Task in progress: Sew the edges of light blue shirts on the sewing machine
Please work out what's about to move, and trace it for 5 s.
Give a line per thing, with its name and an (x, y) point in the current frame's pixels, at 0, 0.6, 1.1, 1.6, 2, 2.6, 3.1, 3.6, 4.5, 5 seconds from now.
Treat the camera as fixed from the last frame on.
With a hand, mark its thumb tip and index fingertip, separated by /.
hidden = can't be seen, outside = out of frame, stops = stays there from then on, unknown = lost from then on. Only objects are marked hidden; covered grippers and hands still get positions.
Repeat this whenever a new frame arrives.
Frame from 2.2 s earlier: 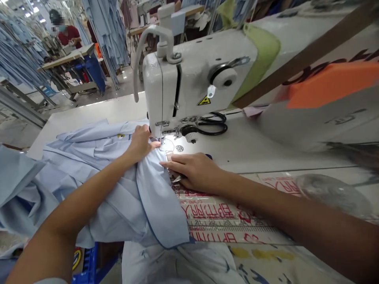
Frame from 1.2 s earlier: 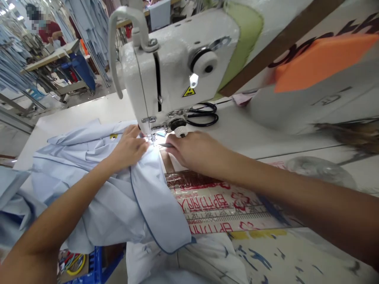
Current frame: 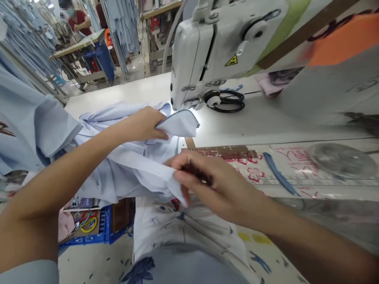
light blue shirt: (127, 154) (137, 143) (136, 143) (136, 143) (138, 139) (139, 139) (137, 148) (136, 146) (139, 122) (138, 125)
dark blue thread snips: (197, 174) (207, 161) (212, 154) (206, 144) (205, 146) (208, 145) (218, 139) (216, 131) (218, 162) (219, 181)
right hand: (171, 170)/(172, 178) (213, 221)/(192, 216) (202, 143)/(184, 141) (192, 139)/(179, 138) (192, 140)/(180, 139) (194, 140)/(182, 140) (198, 141)/(186, 140) (195, 132)/(185, 131) (204, 179)/(203, 171) (195, 183)/(183, 184)

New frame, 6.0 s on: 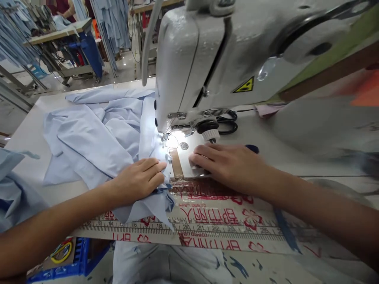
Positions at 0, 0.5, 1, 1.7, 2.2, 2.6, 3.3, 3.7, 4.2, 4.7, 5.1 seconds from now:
light blue shirt: (104, 146) (105, 145) (101, 138) (103, 139) (104, 136) (106, 140) (101, 140) (102, 140) (103, 140) (104, 138) (107, 136)
dark blue thread snips: (222, 161) (203, 163) (218, 146) (204, 191) (203, 207) (192, 179) (201, 164) (193, 173) (194, 176) (200, 177) (176, 155)
left hand: (160, 179)/(159, 179) (168, 177)/(170, 177) (163, 160)/(168, 159) (152, 178)/(141, 168) (162, 176)/(158, 171) (161, 190)/(167, 183) (161, 188)/(167, 181) (160, 184)/(166, 178) (161, 186)/(165, 180) (165, 180)/(164, 179) (163, 188)/(169, 173)
right hand: (198, 160)/(189, 161) (187, 161)/(170, 158) (194, 147)/(182, 146) (182, 192)/(170, 187) (179, 207)/(164, 194) (181, 181)/(178, 182) (178, 165)/(174, 165) (173, 174)/(170, 174) (172, 178)/(167, 175) (180, 185)/(168, 175) (165, 158)/(167, 154)

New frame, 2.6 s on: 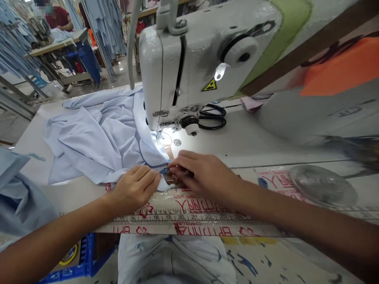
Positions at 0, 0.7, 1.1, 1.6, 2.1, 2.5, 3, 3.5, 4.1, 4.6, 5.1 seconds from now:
light blue shirt: (104, 140) (100, 141) (101, 140) (102, 141) (102, 139) (105, 137) (105, 138) (104, 136) (105, 137) (104, 136) (100, 133)
dark blue thread snips: (185, 172) (192, 158) (185, 167) (185, 170) (191, 170) (170, 151) (171, 147) (170, 147) (169, 149) (167, 145) (179, 154)
left hand: (156, 184)/(162, 178) (156, 182)/(162, 176) (155, 178)/(161, 173) (156, 180)/(160, 175) (159, 174)/(159, 174) (158, 182)/(163, 168) (162, 173)/(162, 167) (166, 168)/(159, 166) (161, 169)/(165, 165) (158, 165)/(160, 166) (151, 148)/(149, 149)
right hand: (174, 175)/(172, 176) (172, 161)/(168, 161) (167, 168)/(165, 169) (166, 172)/(162, 170) (174, 178)/(163, 170) (159, 155)/(162, 151) (163, 150)/(167, 152) (163, 152)/(168, 153) (160, 150)/(163, 147) (157, 148)/(160, 145) (172, 151)/(167, 150)

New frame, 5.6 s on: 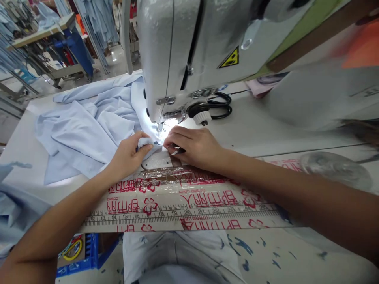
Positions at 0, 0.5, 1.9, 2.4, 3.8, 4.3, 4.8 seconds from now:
light blue shirt: (92, 133) (94, 132) (97, 132) (98, 132) (94, 122) (91, 123) (89, 127)
dark blue thread snips: (179, 149) (192, 146) (184, 138) (177, 145) hidden hidden (178, 131)
left hand: (151, 145)/(152, 145) (162, 163)/(163, 163) (163, 163)/(166, 161) (164, 162)/(164, 165) (163, 146)/(168, 145) (161, 143)/(167, 143) (159, 143)/(166, 143)
right hand: (173, 146)/(166, 145) (184, 152)/(170, 146) (179, 138)/(175, 139) (178, 144)/(172, 144) unknown

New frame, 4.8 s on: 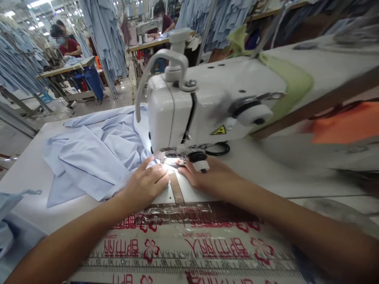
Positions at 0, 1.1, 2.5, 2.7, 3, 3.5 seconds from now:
light blue shirt: (98, 156) (92, 160) (88, 165) (92, 162) stops
dark blue thread snips: (181, 165) (185, 178) (241, 219) stops
left hand: (163, 178)/(169, 178) (169, 193)/(170, 184) (157, 187)/(153, 192) (159, 193)/(156, 197) (162, 198)/(158, 201) (180, 175)/(179, 176)
right hand: (184, 168)/(186, 171) (178, 184)/(189, 177) (156, 165)/(156, 170) (168, 158)/(169, 167) (166, 157)/(179, 164) (220, 175)/(205, 169)

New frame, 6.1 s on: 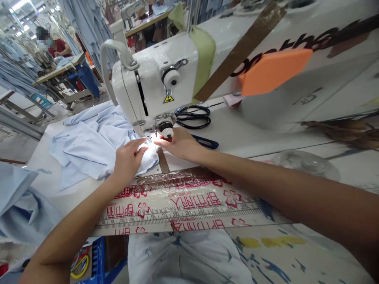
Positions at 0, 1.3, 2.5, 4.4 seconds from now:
left hand: (147, 145)/(149, 141) (150, 144)/(152, 148) stops
right hand: (154, 142)/(161, 145) (157, 144)/(158, 145) (156, 144)/(157, 145) (165, 147)/(169, 146)

